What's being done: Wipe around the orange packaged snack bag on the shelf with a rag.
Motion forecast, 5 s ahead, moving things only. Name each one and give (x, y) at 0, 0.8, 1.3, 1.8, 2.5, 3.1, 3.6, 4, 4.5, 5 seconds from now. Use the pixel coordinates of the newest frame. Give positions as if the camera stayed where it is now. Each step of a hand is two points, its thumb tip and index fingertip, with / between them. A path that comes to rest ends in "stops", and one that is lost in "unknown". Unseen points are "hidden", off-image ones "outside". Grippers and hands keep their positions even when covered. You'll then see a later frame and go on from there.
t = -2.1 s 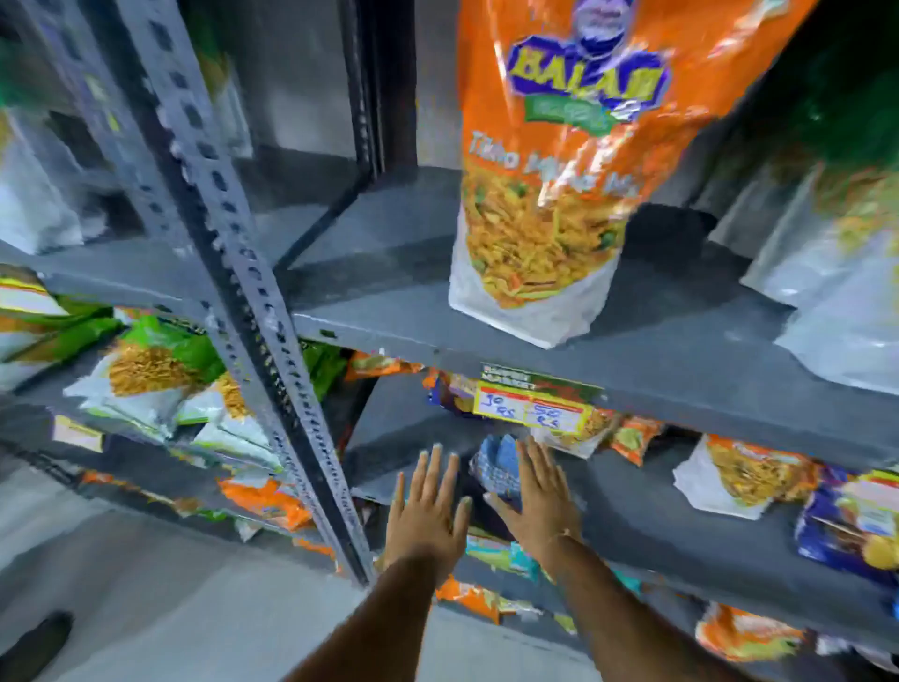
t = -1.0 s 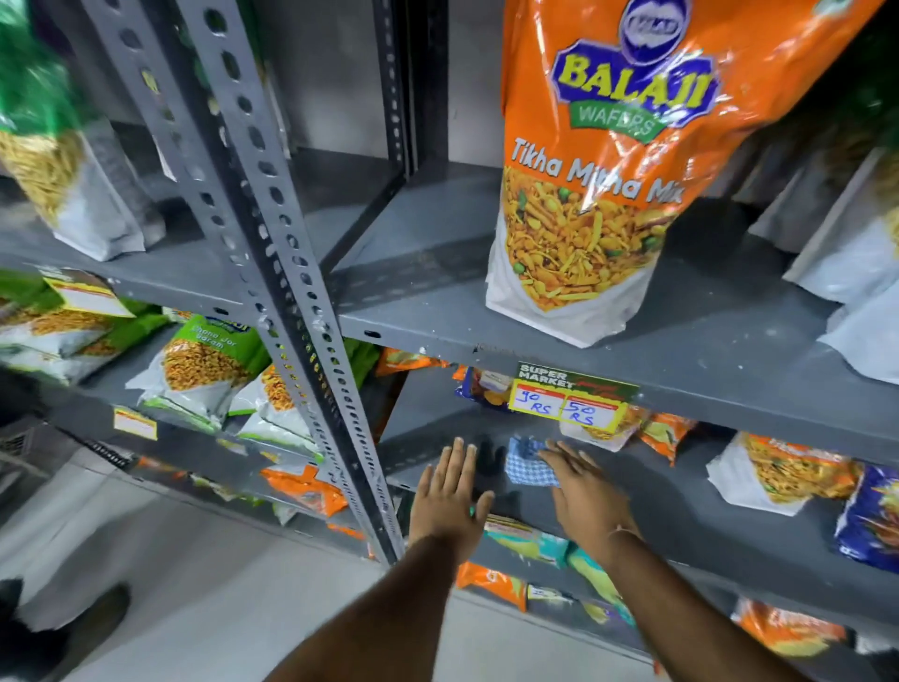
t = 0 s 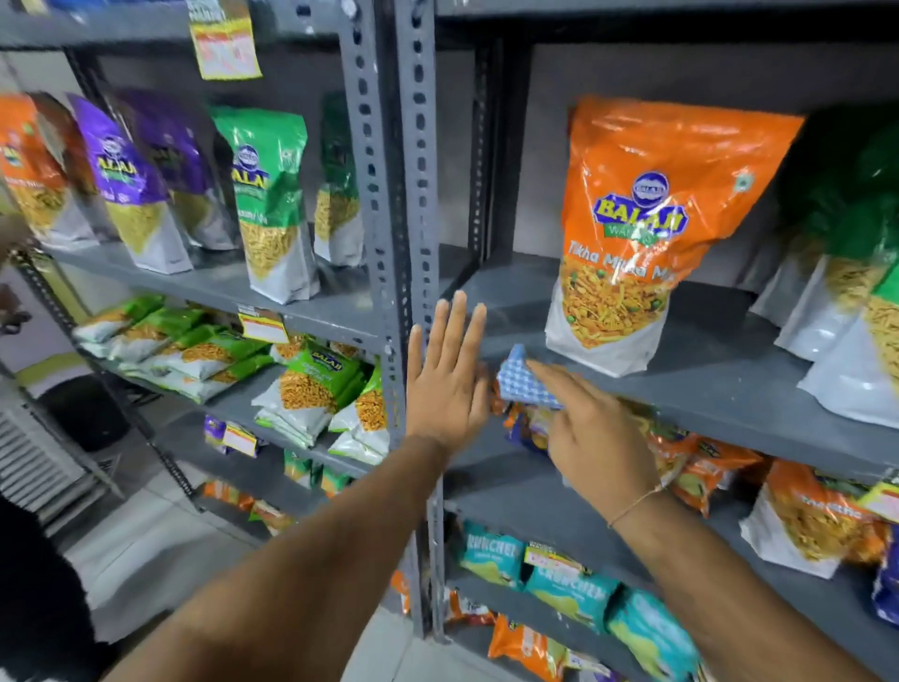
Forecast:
blue checkered rag: (524, 382) hidden hidden (475, 271) (515, 348) (519, 347) (669, 399) (810, 314) (777, 313) (757, 312)

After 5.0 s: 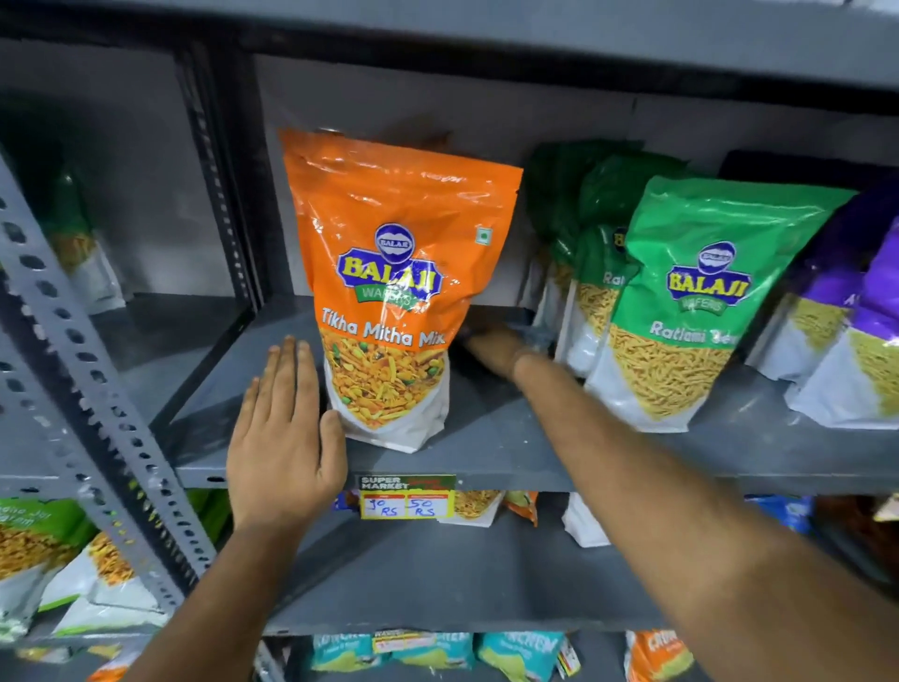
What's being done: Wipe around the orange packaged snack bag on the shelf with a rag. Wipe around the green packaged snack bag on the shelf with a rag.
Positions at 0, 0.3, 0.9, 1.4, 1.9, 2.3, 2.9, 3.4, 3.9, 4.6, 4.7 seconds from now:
blue checkered rag: (534, 337) (471, 360) (498, 387) (524, 413) (514, 444) (492, 397) (542, 441) (481, 498) (779, 535) hidden hidden
left hand: (324, 408)/(294, 352) (323, 408)/(292, 351) (325, 406)/(300, 351) (325, 409)/(299, 352) (324, 407)/(303, 348) (324, 407)/(301, 347) (321, 409)/(301, 347) (322, 411)/(297, 345) (581, 460)/(571, 381) (605, 432)/(590, 371) (604, 432)/(589, 371)
right hand: (456, 336)/(446, 331) (475, 366)/(460, 353) (461, 314)/(457, 314) (501, 437)/(485, 402) (519, 451)/(501, 438) (487, 399)/(488, 392) (480, 457)/(479, 427) (477, 457)/(483, 439) (838, 465)/(760, 459) (717, 319)/(702, 296) (694, 312)/(680, 291)

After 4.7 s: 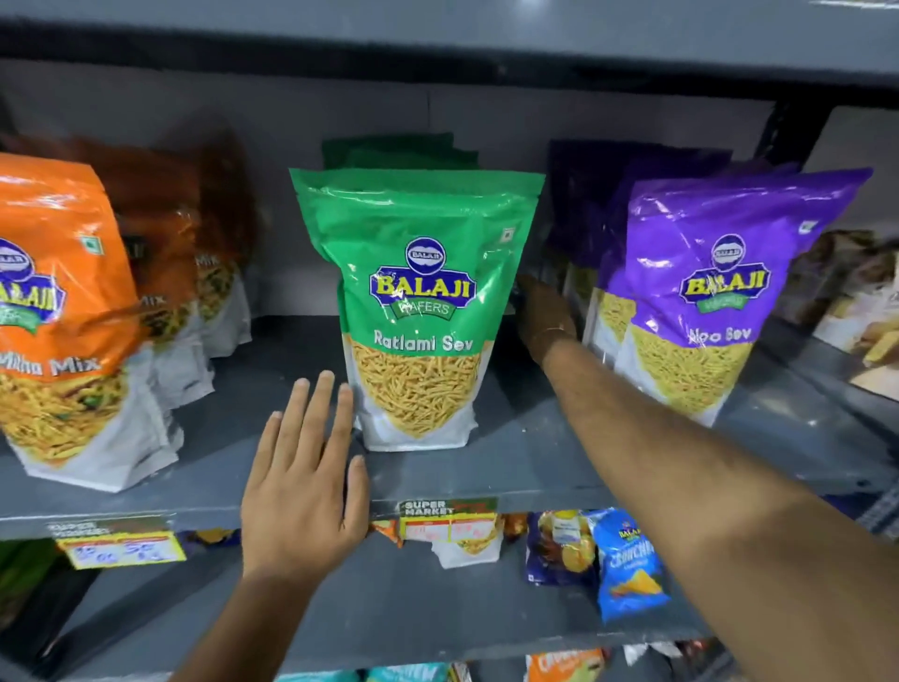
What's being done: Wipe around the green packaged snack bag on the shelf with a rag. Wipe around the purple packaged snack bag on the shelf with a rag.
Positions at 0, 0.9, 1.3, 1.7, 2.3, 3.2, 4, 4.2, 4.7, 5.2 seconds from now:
blue checkered rag: hidden (519, 406) (512, 393) (572, 427) (577, 491) (704, 505) (790, 235) (774, 272) (737, 352) (738, 355)
left hand: (348, 455)/(335, 387) (349, 455)/(325, 384) (348, 455)/(326, 385) (348, 454)/(325, 383) (349, 455)/(332, 384) (561, 490)/(548, 414) (597, 437)/(564, 381) (595, 437)/(568, 383) (597, 439)/(572, 380) (596, 443)/(576, 381)
right hand: (521, 313)/(511, 291) (519, 401)/(510, 389) (510, 398)/(515, 384) (559, 396)/(547, 383) (562, 428)/(552, 412) (714, 421)/(683, 413) (788, 257)/(785, 244) (696, 310)/(684, 301) (712, 363)/(698, 356) (732, 360)/(721, 355)

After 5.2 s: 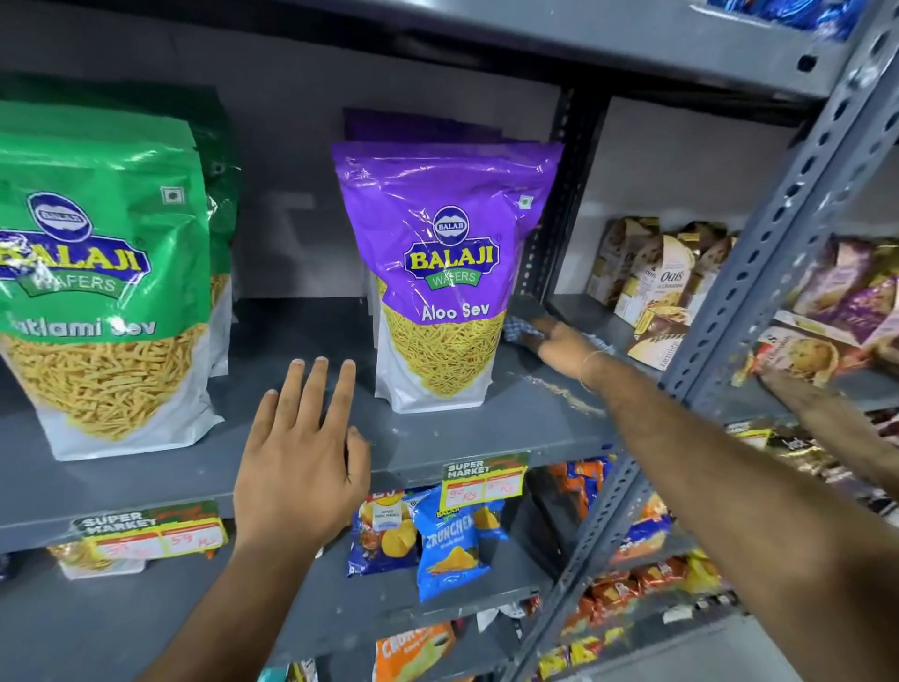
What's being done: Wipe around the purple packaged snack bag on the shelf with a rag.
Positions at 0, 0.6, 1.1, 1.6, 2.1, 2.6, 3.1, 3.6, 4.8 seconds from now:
blue checkered rag: (525, 332) (545, 342) (541, 410) (548, 403) (562, 407) (556, 414) (576, 399) (531, 474) outside
left hand: (344, 430)/(335, 365) (345, 429)/(337, 365) (344, 427)/(333, 358) (343, 428)/(334, 358) (345, 427)/(335, 357) (344, 432)/(340, 363) (345, 434)/(326, 360) (347, 423)/(327, 358) outside/(112, 596)
right hand: (517, 337)/(513, 332) (559, 355)/(546, 338) (553, 402)/(536, 378) (527, 418)/(511, 393) (546, 399)/(541, 370) (551, 394)/(534, 360) (554, 378)/(532, 349) (525, 436)/(486, 393) (143, 621)/(132, 588)

